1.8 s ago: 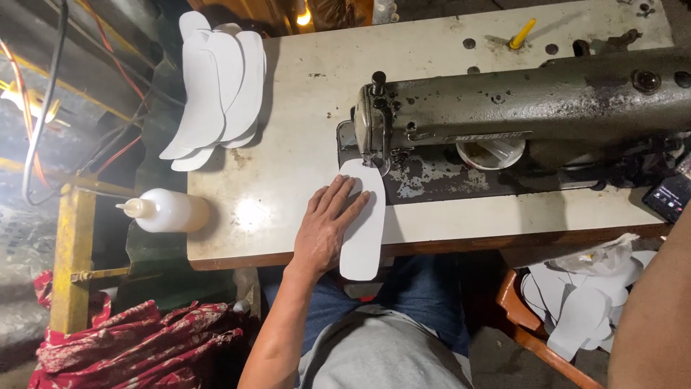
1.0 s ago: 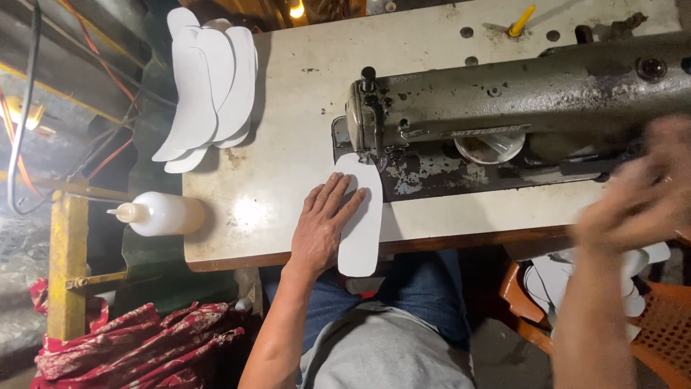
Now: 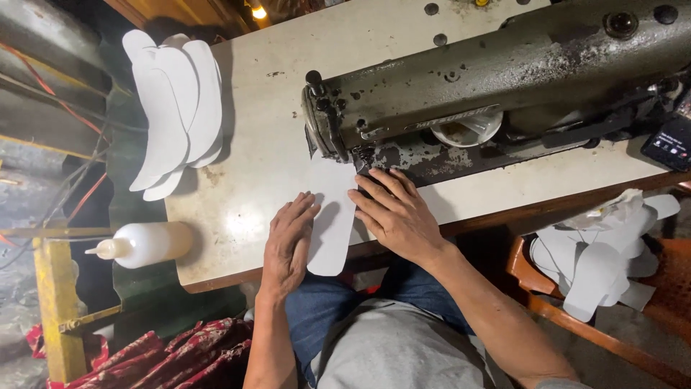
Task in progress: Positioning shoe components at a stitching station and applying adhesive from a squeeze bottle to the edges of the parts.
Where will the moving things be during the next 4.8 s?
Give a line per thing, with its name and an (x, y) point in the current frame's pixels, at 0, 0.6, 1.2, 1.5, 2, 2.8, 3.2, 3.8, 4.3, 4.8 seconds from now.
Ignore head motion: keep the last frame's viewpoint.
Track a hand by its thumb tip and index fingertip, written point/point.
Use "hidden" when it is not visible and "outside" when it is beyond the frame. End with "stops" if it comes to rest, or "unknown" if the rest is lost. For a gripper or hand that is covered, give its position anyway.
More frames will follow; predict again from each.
white insole piece: (333, 213) (332, 209) (335, 207) (333, 200) (325, 189) (339, 186) (339, 195) (340, 175) stops
left hand: (306, 227)/(320, 204) (334, 241)/(331, 212) (336, 232)/(333, 198) (335, 228)/(331, 196) (323, 213)/(314, 185) (350, 212)/(331, 176) (348, 210)/(335, 170) (337, 193)/(322, 159) stops
right hand: (355, 212)/(346, 193) (355, 214)/(347, 190) (360, 211)/(361, 177) (362, 209)/(363, 178) (368, 211)/(364, 182) (360, 208)/(358, 181) (369, 211)/(366, 179) (367, 215)/(361, 186) stops

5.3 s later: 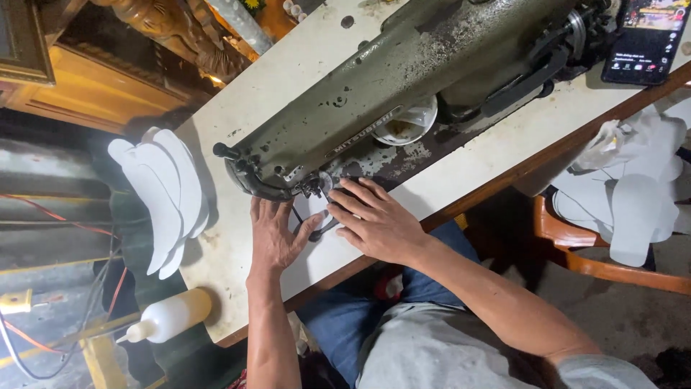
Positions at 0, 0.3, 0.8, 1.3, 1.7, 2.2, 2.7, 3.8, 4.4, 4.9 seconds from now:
white insole piece: (299, 201) (296, 197) (277, 167) (262, 174) (258, 203) (269, 234) (295, 248) (314, 230) (311, 221) (304, 213)
left hand: (321, 218)/(296, 179) (319, 213)/(293, 176) (305, 203)/(292, 183) (304, 203)/(296, 188) (303, 213)/(291, 193) (305, 221)/(297, 201) (314, 233)/(306, 213) (332, 242)/(313, 220) (324, 242)/(306, 219) (315, 237)/(301, 213)
right hand: (335, 232)/(327, 208) (334, 230)/(324, 207) (326, 230)/(320, 203) (321, 234)/(316, 203) (320, 235)/(314, 204) (319, 236)/(315, 206) (326, 229)/(311, 208) (332, 218)/(319, 209) stops

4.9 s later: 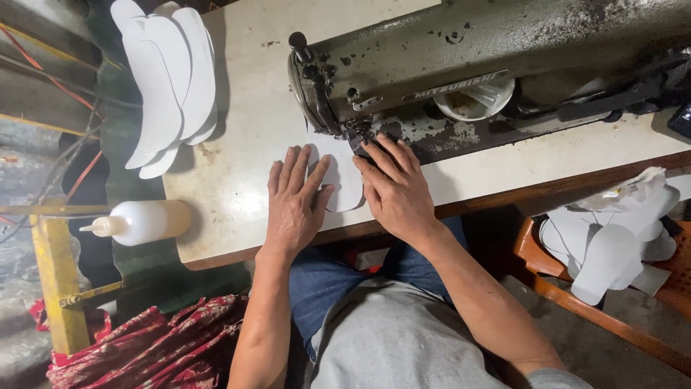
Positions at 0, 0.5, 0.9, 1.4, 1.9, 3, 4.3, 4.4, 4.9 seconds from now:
white insole piece: (334, 159) (331, 151) (330, 143) (327, 132) (319, 110) (288, 121) (312, 192) (318, 194) (334, 186)
left hand: (333, 188)/(329, 158) (327, 176)/(326, 148) (322, 168)/(325, 141) (320, 158)/(323, 136) (320, 155)/(321, 126) (330, 160)/(320, 135) (337, 183)/(336, 156) (339, 186)/(339, 160) (344, 200)/(343, 174)
right hand: (365, 175)/(354, 161) (361, 176)/(355, 160) (359, 177)/(355, 161) (357, 179)/(352, 160) (354, 180)/(350, 160) (352, 183)/(349, 160) (352, 183)/(349, 160) (352, 182)/(349, 159) (359, 177)/(354, 160)

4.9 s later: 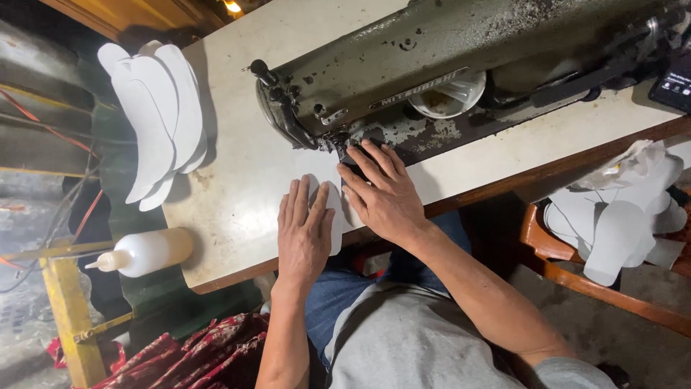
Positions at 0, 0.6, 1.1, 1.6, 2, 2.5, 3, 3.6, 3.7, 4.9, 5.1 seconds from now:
white insole piece: (321, 197) (321, 187) (320, 181) (321, 176) (319, 165) (311, 156) (307, 145) (298, 123) (298, 121) (271, 167) (275, 185)
left hand: (333, 209)/(329, 184) (335, 211)/(325, 186) (337, 216)/(330, 189) (340, 207)/(322, 176) (340, 199)/(319, 161) (335, 189)/(315, 153) (332, 178)/(311, 146) (321, 164)/(309, 142) (319, 162)/(308, 141) (316, 180)/(301, 156) (318, 187)/(304, 161)

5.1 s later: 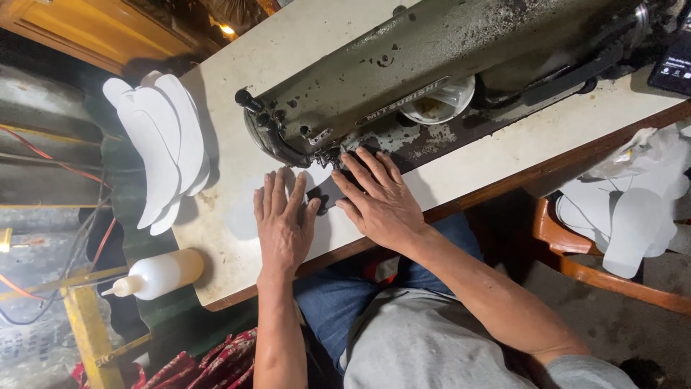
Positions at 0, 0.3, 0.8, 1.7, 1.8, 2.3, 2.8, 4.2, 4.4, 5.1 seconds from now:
white insole piece: (276, 202) (284, 209) (319, 219) (333, 207) (334, 206) (329, 198) (325, 190) (317, 173) (316, 169) (306, 143)
left hand: (319, 201)/(303, 176) (323, 206)/(309, 179) (327, 223)/(326, 201) (361, 238)/(341, 207) (360, 237)/(340, 206) (354, 232)/(329, 201) (347, 225)/(318, 191) (321, 201)/(304, 167) (319, 197)/(306, 164) (311, 186)/(306, 159)

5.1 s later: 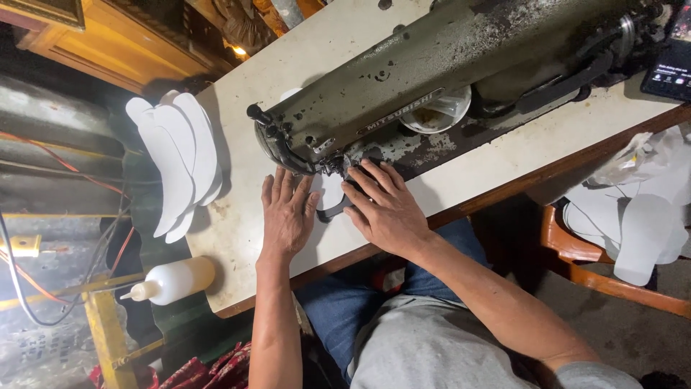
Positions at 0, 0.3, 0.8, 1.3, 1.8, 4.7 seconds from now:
white insole piece: (313, 155) (308, 148) (303, 145) (295, 146) (284, 157) (341, 208)
right hand: (344, 208)/(341, 187) (342, 210)/(341, 186) (341, 212)/(339, 183) (342, 213)/(339, 184) (343, 213)/(338, 184) (361, 209)/(355, 187)

